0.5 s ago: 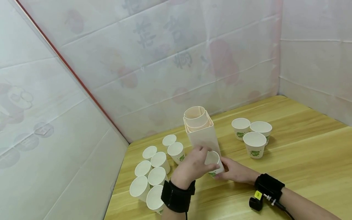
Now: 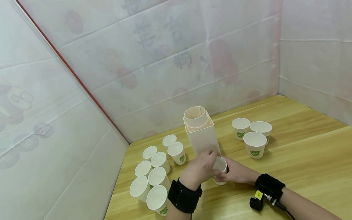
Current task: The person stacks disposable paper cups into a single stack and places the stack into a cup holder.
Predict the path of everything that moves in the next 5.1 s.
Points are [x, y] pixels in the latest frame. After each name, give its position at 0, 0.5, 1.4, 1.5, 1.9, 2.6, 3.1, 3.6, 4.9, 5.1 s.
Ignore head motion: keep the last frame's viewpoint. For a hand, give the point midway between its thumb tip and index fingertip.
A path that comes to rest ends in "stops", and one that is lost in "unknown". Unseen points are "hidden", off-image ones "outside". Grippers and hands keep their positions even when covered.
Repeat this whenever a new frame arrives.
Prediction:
white paper cup with green logo: [220, 170] [219, 170] [217, 171] [217, 171] [218, 170] [217, 170] [217, 170] [217, 171] [220, 177] [221, 178]
white paper cup with green logo: [158, 200] [158, 200] [158, 200] [158, 200] [158, 200] [163, 206] [165, 202] [176, 196] [221, 163] [223, 164]
left hand: [224, 168] [222, 166] [172, 173] [167, 178] [166, 190] [166, 193] [166, 187] [177, 184] [225, 160] [226, 165]

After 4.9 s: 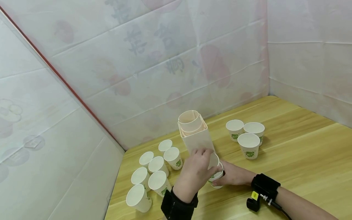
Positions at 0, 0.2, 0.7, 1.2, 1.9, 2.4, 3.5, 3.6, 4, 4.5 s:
white paper cup with green logo: [160, 183] [160, 183] [160, 183] [160, 183] [160, 183] [160, 183] [163, 190] [164, 190] [169, 178] [190, 163]
left hand: [220, 163] [221, 168] [221, 172] [222, 171] [179, 161] [164, 176] [165, 176] [166, 176] [173, 167] [194, 153]

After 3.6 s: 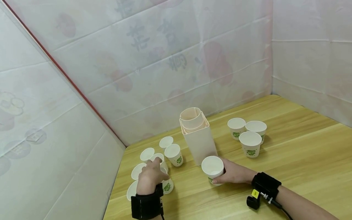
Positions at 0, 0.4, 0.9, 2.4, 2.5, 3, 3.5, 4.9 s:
white paper cup with green logo: [213, 166] [213, 167] [214, 167] [218, 172] [218, 172] [218, 171] [214, 173] [213, 173]
white paper cup with green logo: [167, 184] [173, 171] [194, 157] [219, 166] [218, 166] [217, 166] [213, 166] [212, 165]
white paper cup with green logo: [131, 192] [131, 192] [131, 192] [131, 192] [131, 192] [131, 192] [131, 192] [144, 195]
left hand: [166, 172] [174, 164] [196, 150] [222, 167] [223, 166] [221, 167] [203, 156] [143, 185]

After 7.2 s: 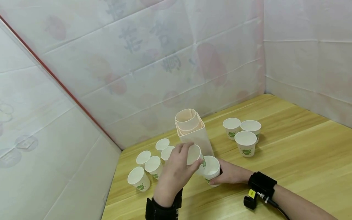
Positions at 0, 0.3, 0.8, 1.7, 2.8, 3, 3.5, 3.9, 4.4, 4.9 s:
white paper cup with green logo: [196, 159] [201, 156] [211, 160] [213, 165] [208, 165] stops
left hand: [200, 154] [206, 151] [215, 155] [218, 164] [165, 153] [158, 156] [145, 165] [143, 172] [141, 171] [146, 169]

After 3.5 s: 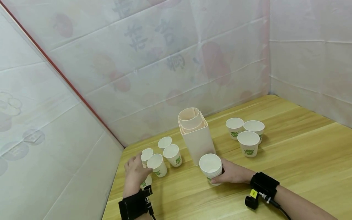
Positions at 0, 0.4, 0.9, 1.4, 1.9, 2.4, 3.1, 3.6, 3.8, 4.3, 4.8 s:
white paper cup with green logo: [211, 164] [210, 164] [210, 164] [210, 164] [211, 164] [211, 164] [217, 170] [215, 171] [214, 171] [212, 171] [211, 170]
white paper cup with green logo: [146, 180] [145, 179] [145, 178] [148, 173] [174, 158] [195, 152] [214, 161] [215, 163] [215, 163] [211, 163] [210, 163]
left hand: [147, 162] [145, 169] [143, 169] [149, 166] [177, 153] [200, 148] [219, 160] [219, 164] [219, 164] [212, 156] [175, 143]

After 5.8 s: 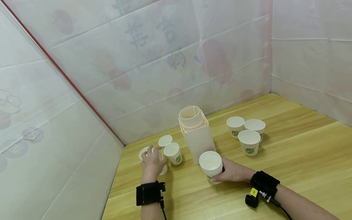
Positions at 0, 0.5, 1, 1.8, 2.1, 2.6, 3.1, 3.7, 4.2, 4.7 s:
white paper cup with green logo: [211, 161] [211, 161] [211, 161] [211, 161] [211, 162] [215, 163] [217, 166] hidden hidden [212, 168]
white paper cup with green logo: [162, 166] [163, 167] [162, 163] [185, 153] [198, 151] [213, 150] [217, 154] [219, 159] [218, 160] [213, 160]
left hand: [164, 157] [165, 159] [162, 154] [187, 144] [200, 143] [217, 146] [221, 150] [224, 157] [223, 160] [212, 153]

